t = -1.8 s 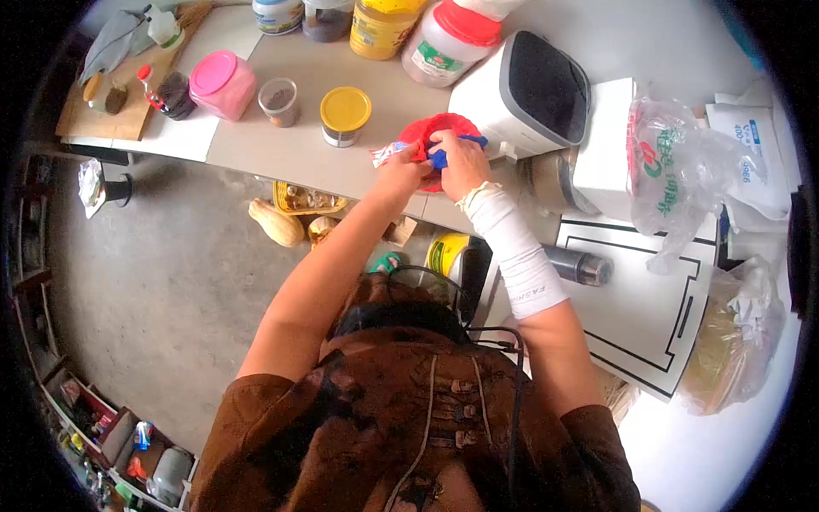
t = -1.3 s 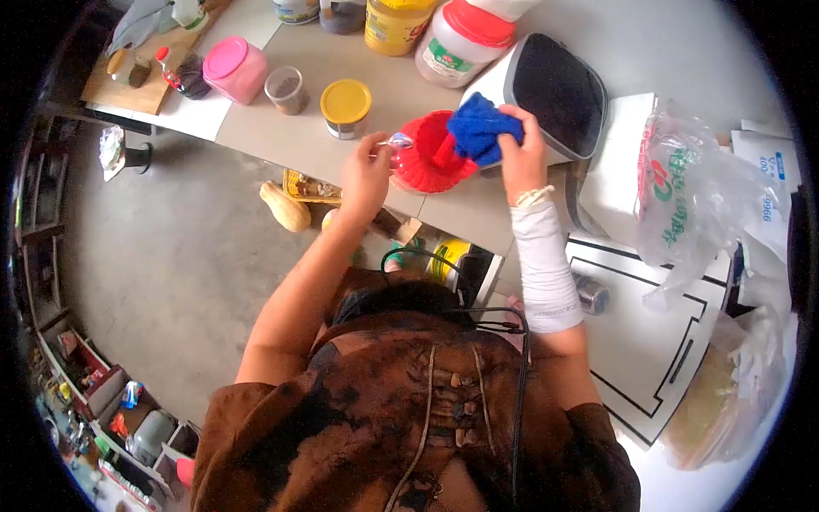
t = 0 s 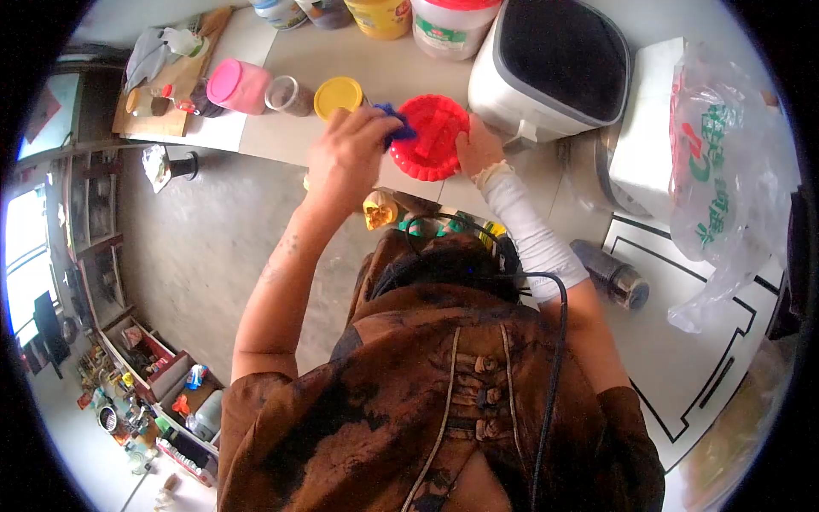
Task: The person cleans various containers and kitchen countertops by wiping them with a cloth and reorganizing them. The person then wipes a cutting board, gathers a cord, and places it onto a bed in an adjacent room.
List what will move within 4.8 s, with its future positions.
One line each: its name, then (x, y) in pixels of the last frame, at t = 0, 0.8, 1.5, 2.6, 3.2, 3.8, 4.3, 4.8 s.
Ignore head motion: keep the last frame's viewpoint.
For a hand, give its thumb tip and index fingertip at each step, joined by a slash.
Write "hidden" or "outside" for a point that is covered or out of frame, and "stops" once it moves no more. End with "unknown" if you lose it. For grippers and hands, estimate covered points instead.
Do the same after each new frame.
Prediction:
blue cloth: (395, 125) (428, 191) (445, 132) (393, 123) (396, 125) (380, 184) (375, 143) (405, 132)
jar with red lantern-shaped lid: (430, 137) (422, 146) (416, 153) (442, 152) (439, 153) (413, 157) stops
left hand: (377, 135)/(387, 115) (414, 190)/(431, 175) (434, 147)/(435, 136) (395, 143)/(392, 127) (408, 150)/(409, 131) (390, 185)/(388, 178) (393, 140)/(397, 142) (419, 140)/(400, 118)
right hand: (459, 130)/(464, 123) (452, 128)/(456, 113) (451, 130)/(452, 117) (454, 116)/(456, 109) (453, 119)/(454, 111) (420, 121)/(420, 101) (411, 126)/(415, 106) (416, 123)/(415, 105)

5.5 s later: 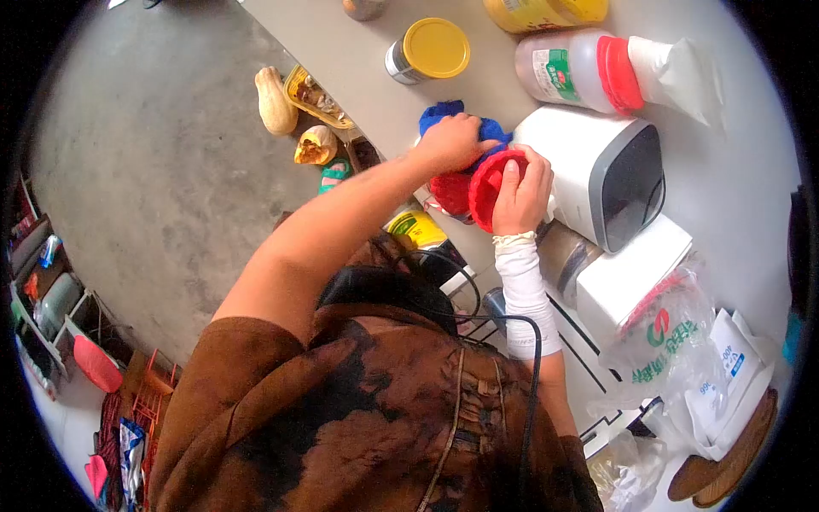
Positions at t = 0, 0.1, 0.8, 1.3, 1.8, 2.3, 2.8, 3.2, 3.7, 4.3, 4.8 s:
blue cloth: (461, 124) (445, 116) (471, 136) (443, 150) (451, 130) (441, 126) (420, 158) (415, 118) (433, 114) (439, 109) (440, 109)
left hand: (502, 137)/(485, 122) (511, 138)/(484, 133) (488, 136)/(481, 123) (454, 149)/(458, 127) (473, 152)/(482, 128) (457, 143)/(454, 131) (463, 188)/(464, 154) (461, 120)/(468, 110) (498, 150)/(499, 139) (499, 142)/(499, 135) (508, 133)/(502, 128)
right hand: (513, 160)/(522, 145) (511, 160)/(520, 145) (510, 159)/(520, 145) (510, 160)/(520, 145) (508, 161)/(518, 146) (546, 178)/(539, 165) (531, 143)/(526, 138) (526, 132)/(520, 140) stops

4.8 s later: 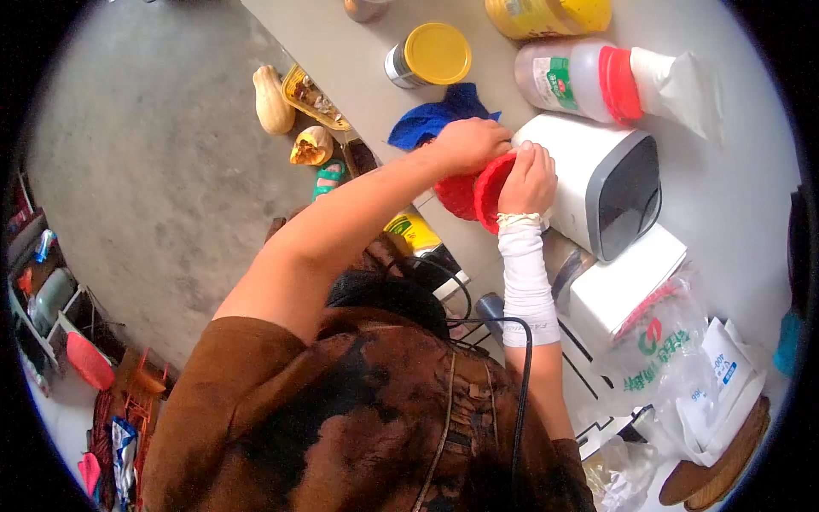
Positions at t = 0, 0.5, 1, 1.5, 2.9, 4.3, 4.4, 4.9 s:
blue cloth: (439, 115) (420, 137) (406, 118) (353, 70) (437, 131) (466, 211) (476, 191) (407, 153)
jar with red lantern-shaped lid: (476, 183) (479, 176) (469, 172) (470, 173) (484, 179) (484, 162) (506, 142) (532, 109)
left hand: (507, 142)/(501, 136) (452, 164)/(452, 132) (412, 161)/(418, 135) (349, 85)/(356, 77) (478, 139)/(484, 124) (455, 154)/(473, 170) (474, 142)/(486, 158) (417, 127)/(419, 133)
right hand: (525, 141)/(519, 149) (524, 140)/(519, 150) (525, 142)/(518, 151) (525, 142)/(518, 152) (536, 162)/(532, 156) (548, 149)/(547, 146) (565, 131)/(563, 131) (583, 118)/(607, 105)

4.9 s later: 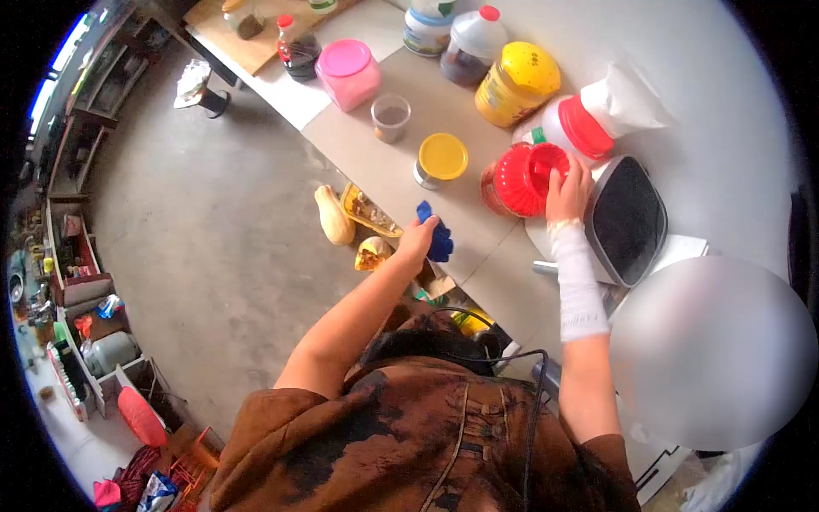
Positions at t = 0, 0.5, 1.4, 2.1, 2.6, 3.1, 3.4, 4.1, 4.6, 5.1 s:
blue cloth: (436, 236) (474, 250) (486, 296) (479, 282) (486, 295) (486, 295) (483, 295) (480, 297) (480, 302) (489, 292)
pink lidded container: (348, 74) (348, 74) (362, 73) (406, 62) (410, 69) (410, 69) (410, 69) (407, 74) (452, 114) (485, 220)
small clear tub with brown contents: (390, 118) (390, 118) (390, 118) (390, 118) (351, 95) (333, 97) stops
can with yellow lid: (440, 160) (440, 160) (440, 160) (440, 160) (440, 160) (440, 160) (439, 157) (372, 128) stops
left hand: (440, 214)/(443, 219) (480, 232)/(481, 238) (376, 67)/(339, 36) (418, 101)/(378, 63) (363, 97)/(332, 78) (442, 163)/(427, 104) (451, 176)/(441, 119) (419, 77)/(394, 33) (462, 127)/(441, 78) (497, 244)/(490, 188)
right hand: (554, 168)/(568, 149) (475, 249)/(479, 227) (486, 292)/(494, 280) (484, 282)/(490, 272) (487, 290)/(494, 278) (488, 290)/(495, 279) (484, 290)/(492, 279) (481, 294)/(489, 283) (481, 297)/(491, 287) (496, 287)/(499, 277)

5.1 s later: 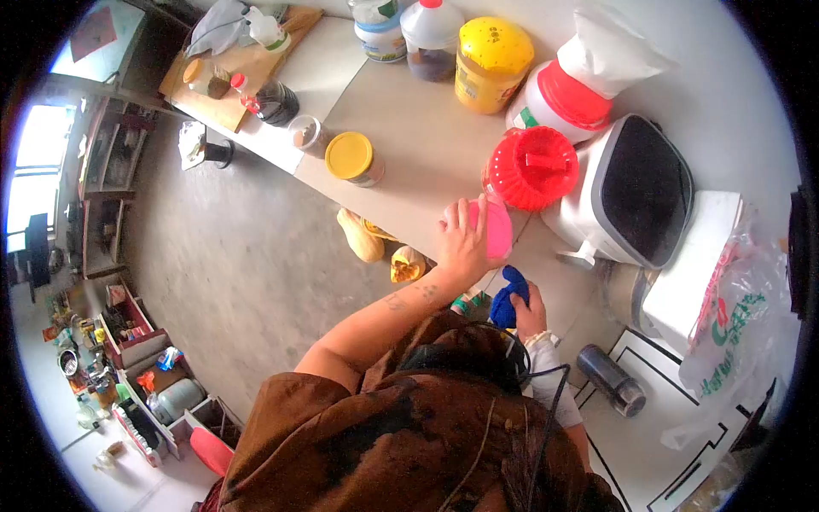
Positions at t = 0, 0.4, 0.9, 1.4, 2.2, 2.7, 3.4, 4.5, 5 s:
blue cloth: (509, 297) (489, 227) (437, 174) (489, 209) (435, 214) (431, 232) (440, 245) (433, 228) (437, 240)
pink lidded container: (482, 230) (474, 231) (474, 231) (475, 242) (475, 236) (465, 245) (466, 228) (468, 227) (443, 233)
left hand: (502, 251)/(481, 194) (477, 242)/(479, 212) (420, 200)/(426, 184) (478, 241)/(490, 213) (449, 242)/(449, 217) (437, 252)/(438, 227) (457, 270)/(448, 242) (448, 241)/(433, 215) (437, 245)/(426, 228)
right hand: (514, 292)/(517, 279) (516, 248)/(505, 213) (523, 268)/(519, 254) (495, 248)/(498, 224) (494, 248)/(496, 214) (480, 264)/(483, 219) (479, 252)/(489, 215) (472, 228)/(488, 202) (439, 194)/(446, 179)

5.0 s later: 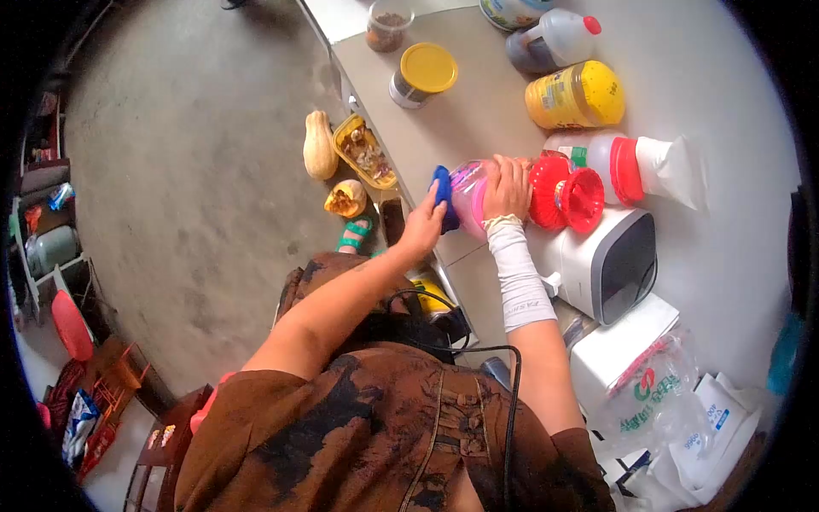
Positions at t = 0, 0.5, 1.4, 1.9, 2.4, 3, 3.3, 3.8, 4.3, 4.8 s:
blue cloth: (444, 198) (452, 179) (435, 129) (440, 259) (443, 200) (460, 166) (487, 165) (468, 161) (433, 229) (459, 151)
left hand: (444, 203)/(438, 181) (454, 167)/(457, 170) (430, 133)/(431, 119) (431, 264)/(442, 257) (445, 178)/(443, 175) (460, 182)/(473, 166) (481, 158)/(489, 152) (460, 161)/(468, 149) (430, 211)/(425, 209) (458, 191)/(471, 163)
right hand: (491, 163)/(499, 155) (496, 160)/(504, 155) (497, 164)/(503, 157) (495, 163)/(502, 157) (500, 169)/(514, 167) (495, 174)/(495, 169) (496, 171)/(497, 171) (495, 172)/(496, 176) (497, 170)/(498, 173) (500, 186)/(515, 177)

